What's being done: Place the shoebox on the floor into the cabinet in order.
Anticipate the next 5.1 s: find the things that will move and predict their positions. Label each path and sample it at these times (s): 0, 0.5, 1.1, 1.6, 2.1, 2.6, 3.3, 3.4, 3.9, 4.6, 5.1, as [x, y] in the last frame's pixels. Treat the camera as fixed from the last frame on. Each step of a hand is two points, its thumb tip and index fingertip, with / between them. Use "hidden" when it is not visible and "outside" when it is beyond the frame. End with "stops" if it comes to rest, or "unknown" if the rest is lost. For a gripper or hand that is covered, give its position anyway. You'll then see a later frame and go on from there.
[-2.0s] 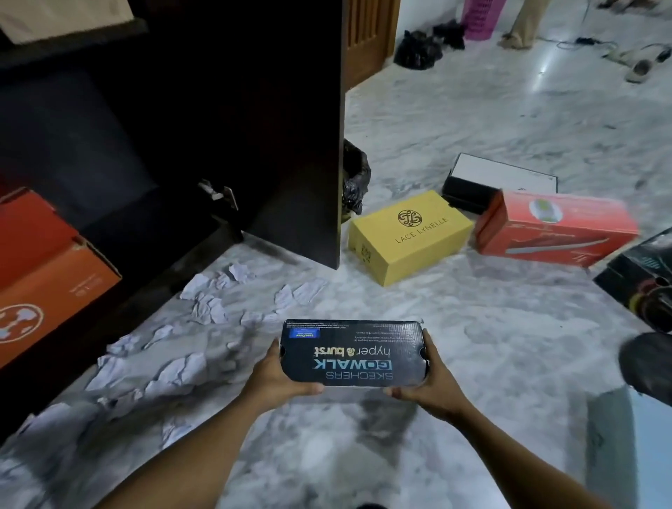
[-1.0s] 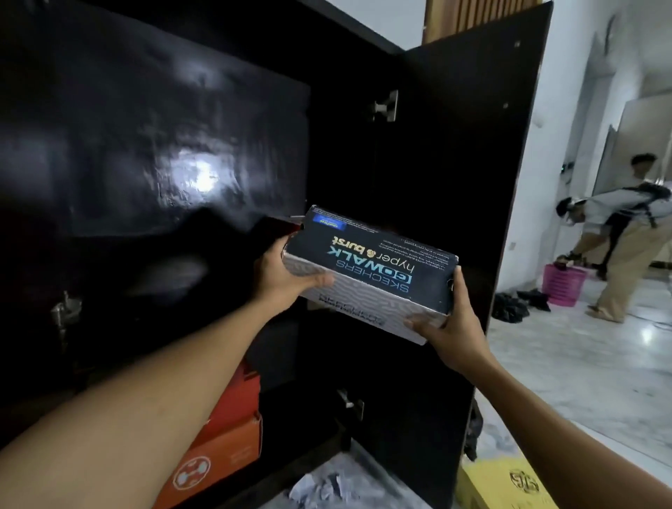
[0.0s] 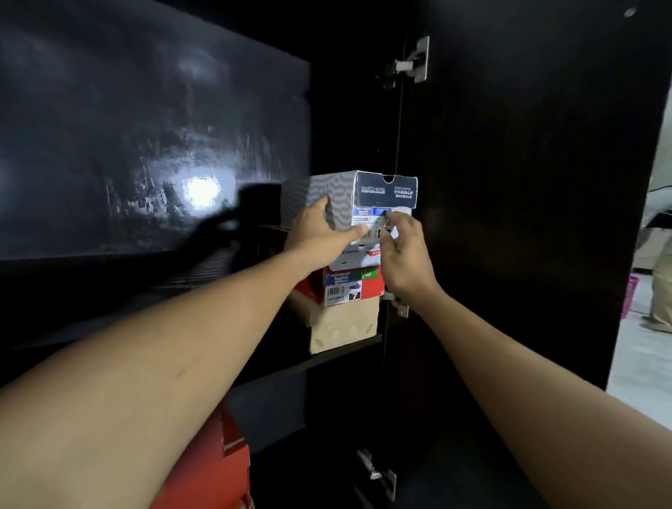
navy and grey Skechers GoWalk shoebox: [352, 205] [329, 207] stops
light blue Veranevada shoebox: hidden hidden hidden hidden hidden hidden hidden hidden hidden outside [284, 367]
left hand: [368, 224]/[324, 192] [344, 227]/[323, 212] [361, 236]/[344, 216] outside/[616, 316] unknown
right hand: [383, 232]/[385, 212] [363, 239]/[366, 223] [385, 238]/[397, 228] outside unknown

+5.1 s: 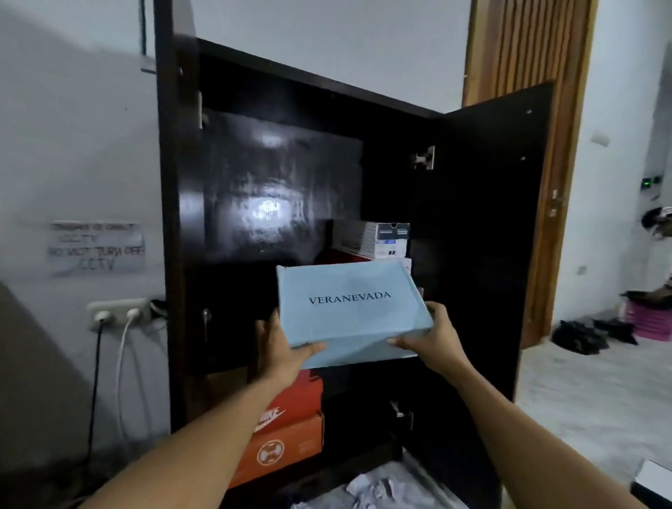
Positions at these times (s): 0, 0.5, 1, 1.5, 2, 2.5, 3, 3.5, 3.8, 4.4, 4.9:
light blue Veranevada shoebox: [354, 311] [287, 325] [263, 308] [256, 304] [283, 303] stops
left hand: [325, 348]/[284, 310] [263, 337]/[238, 324] [261, 327]/[235, 306] [249, 325]/[220, 306] [263, 336]/[235, 317] [462, 441]/[436, 396] outside/[660, 462] outside outside outside outside
right hand: [389, 342]/[419, 307] [317, 331]/[338, 313] [293, 333]/[303, 307] [266, 327]/[278, 306] [281, 336]/[287, 322] [550, 408]/[574, 388] outside outside outside outside outside

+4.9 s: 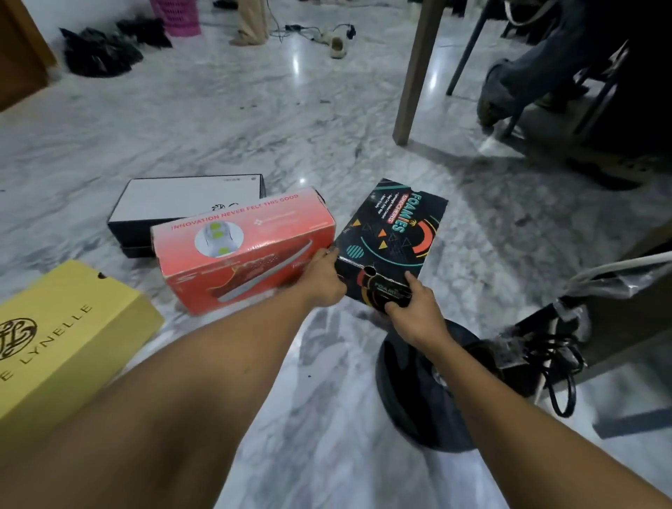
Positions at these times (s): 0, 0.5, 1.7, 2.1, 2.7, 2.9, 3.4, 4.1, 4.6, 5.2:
black patterned Foamies shoebox: [391, 244] [328, 291] [207, 493] outside hidden hidden hidden hidden hidden hidden
left hand: [340, 288]/[334, 249] [260, 353]/[261, 307] [168, 471]/[97, 392] outside/[131, 465] unknown
right hand: [389, 304]/[409, 272] [338, 383]/[349, 343] outside/[349, 434] outside/[376, 405] outside/[20, 506] unknown

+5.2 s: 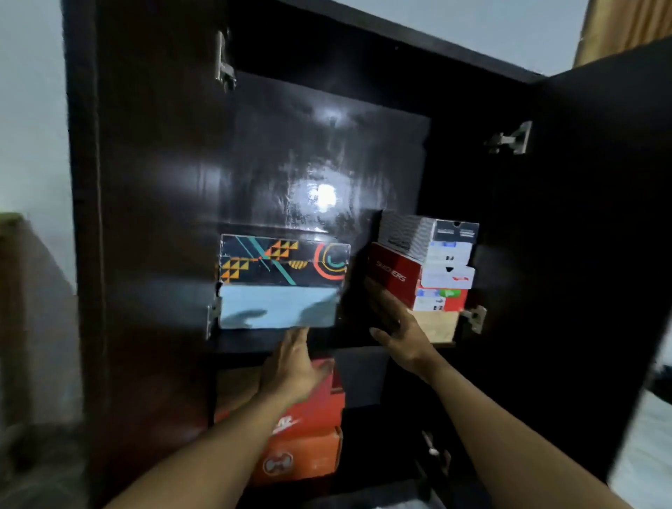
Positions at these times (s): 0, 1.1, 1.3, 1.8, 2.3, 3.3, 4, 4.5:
left hand: [335, 358]/[305, 324] outside outside outside outside outside outside outside/[615, 242]
right hand: [364, 337]/[382, 303] outside outside outside outside outside outside outside

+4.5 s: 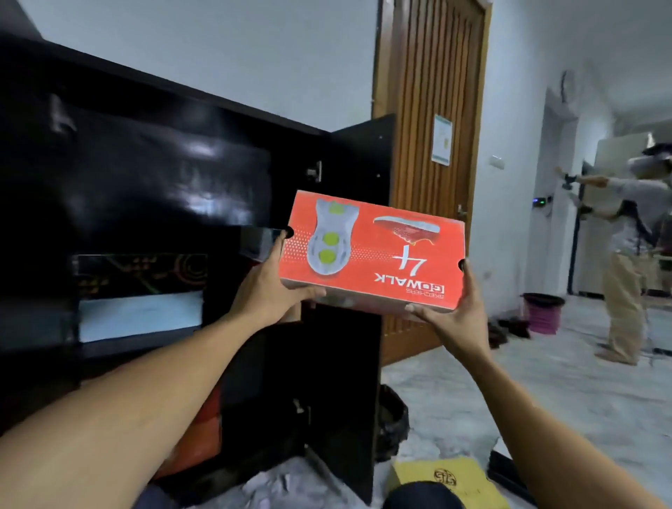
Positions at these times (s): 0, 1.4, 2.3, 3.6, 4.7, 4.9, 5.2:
coral red GoWalk 4 shoebox: [374, 255] [150, 236] stops
yellow Lace Lynelle shoebox: [449, 483] [449, 483] [449, 483] [449, 483] [444, 488] [447, 501] [447, 503]
left hand: [327, 294]/[290, 228] [132, 254]/[103, 228] [156, 285]/[141, 259] [449, 445]/[433, 426] outside/[395, 481] outside/[393, 485] outside/[396, 492]
right hand: [407, 306]/[460, 257] [187, 258]/[203, 237] [204, 286]/[222, 258] [518, 461]/[534, 444] outside/[502, 506] outside outside

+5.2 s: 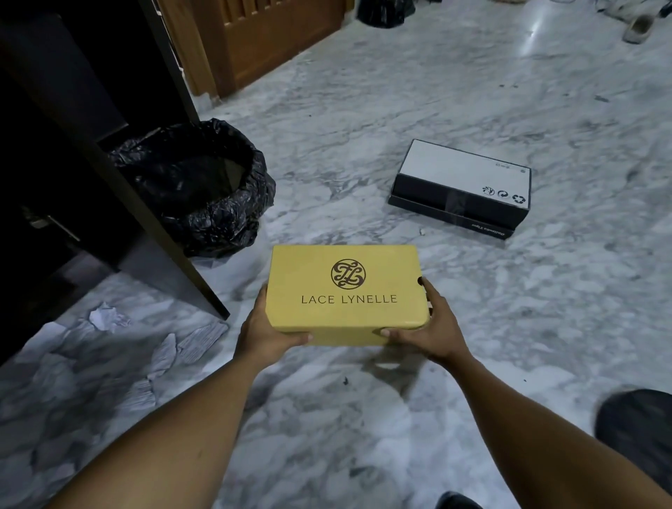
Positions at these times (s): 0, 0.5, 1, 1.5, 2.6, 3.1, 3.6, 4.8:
yellow Lace Lynelle shoebox: [348, 292] [377, 260] hidden hidden hidden hidden hidden hidden
left hand: [311, 339]/[275, 286] [332, 306]/[280, 238] unknown
right hand: [382, 335]/[415, 277] [418, 312]/[473, 239] unknown

